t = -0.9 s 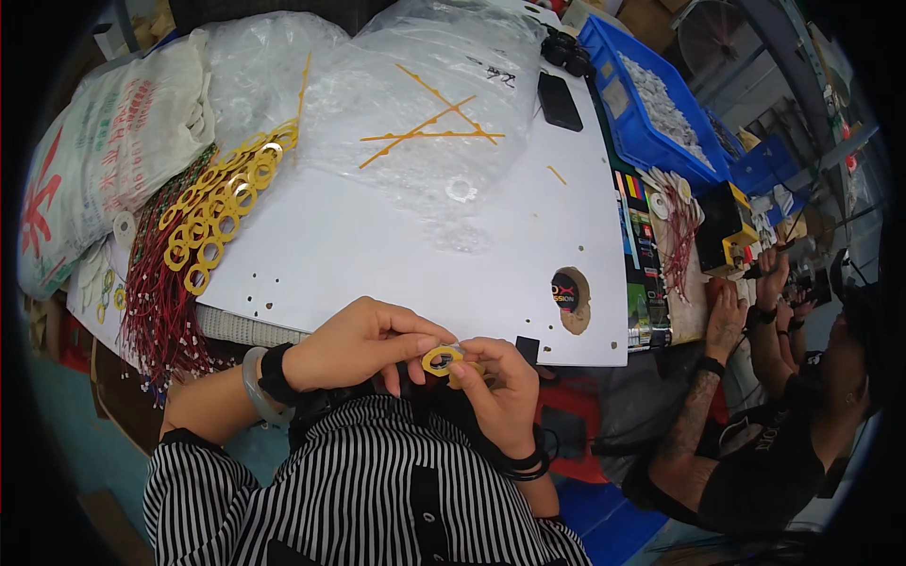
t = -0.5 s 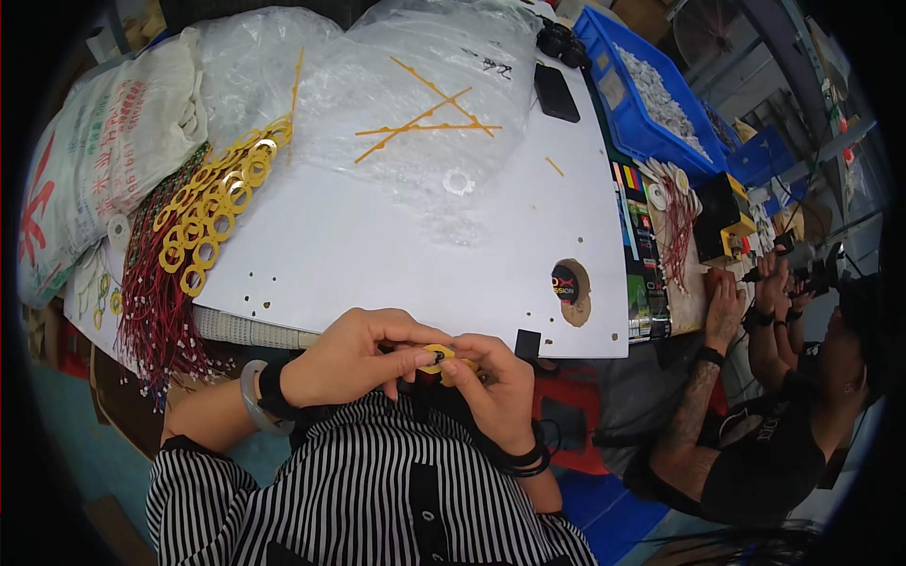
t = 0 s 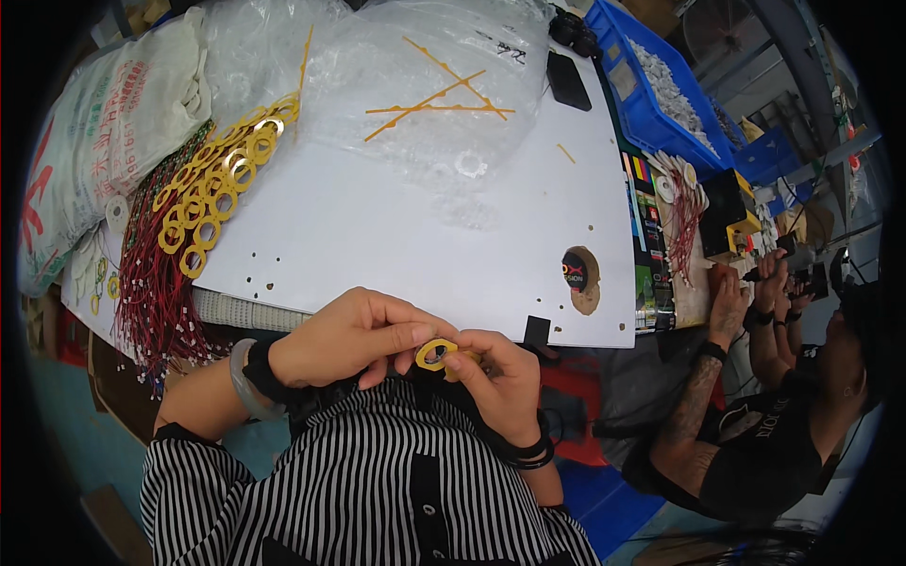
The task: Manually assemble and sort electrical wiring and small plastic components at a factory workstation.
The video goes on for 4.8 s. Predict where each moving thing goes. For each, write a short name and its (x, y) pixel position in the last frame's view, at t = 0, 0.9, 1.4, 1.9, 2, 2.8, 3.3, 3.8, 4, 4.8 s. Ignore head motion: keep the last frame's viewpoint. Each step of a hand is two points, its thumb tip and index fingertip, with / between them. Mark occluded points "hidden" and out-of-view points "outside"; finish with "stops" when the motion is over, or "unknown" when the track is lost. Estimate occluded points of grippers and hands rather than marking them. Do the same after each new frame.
strip of yellow ring boards with wires: (436, 354) (422, 350) (416, 349) (429, 328) (428, 328) (428, 330) (422, 332) (419, 337) (420, 341) (453, 341)
handful of white plastic discs: hidden hidden hidden hidden hidden hidden (242, 104) (238, 103) (236, 102) (219, 95)
left hand: (429, 336)/(450, 341) (408, 343)/(432, 327) (399, 347)/(422, 329) (207, 84)/(214, 78) (198, 95)/(202, 89) (195, 52)/(173, 64) (229, 97)/(220, 78) (254, 102)/(238, 86) (264, 96)/(269, 71) (426, 308)/(438, 271)
right hand: (448, 359)/(451, 339) (438, 354)/(437, 332) (434, 357)/(433, 335) (445, 330)/(444, 315) (445, 331)/(444, 316) (447, 332)/(436, 324) (441, 338)/(438, 324) (440, 340)/(438, 326) (440, 346)/(438, 331) (471, 351)/(472, 327)

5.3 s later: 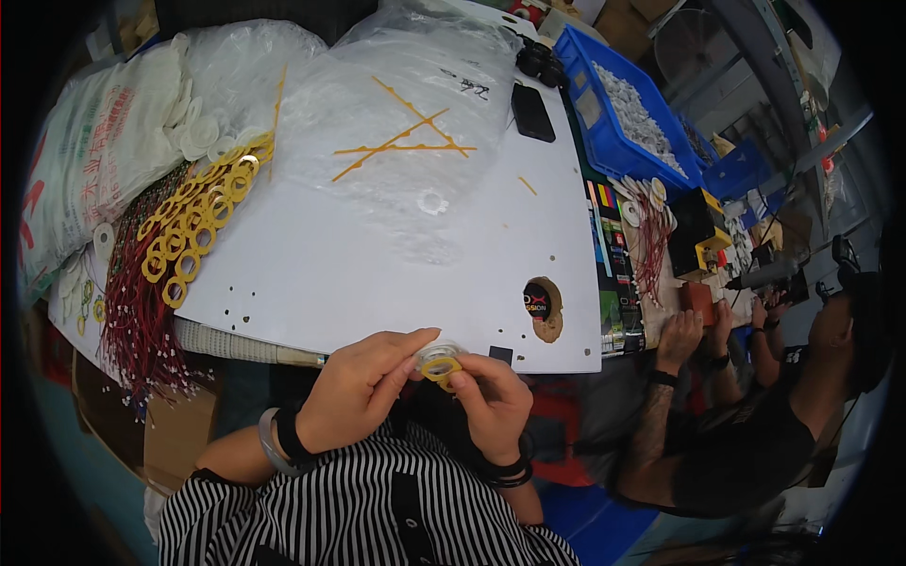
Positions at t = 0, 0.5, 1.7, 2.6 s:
strip of yellow ring boards with wires: (440, 368) (439, 368) (599, 390) (597, 466)
white plastic disc housing: (437, 355) (441, 357) (620, 367) (597, 282)
left hand: (409, 361)/(433, 333) (418, 377)/(436, 336) (618, 366)/(618, 356) (596, 275)/(590, 263)
right hand: (453, 376)/(456, 357) (454, 374)/(457, 357) (596, 394)/(592, 390) (606, 471)/(597, 468)

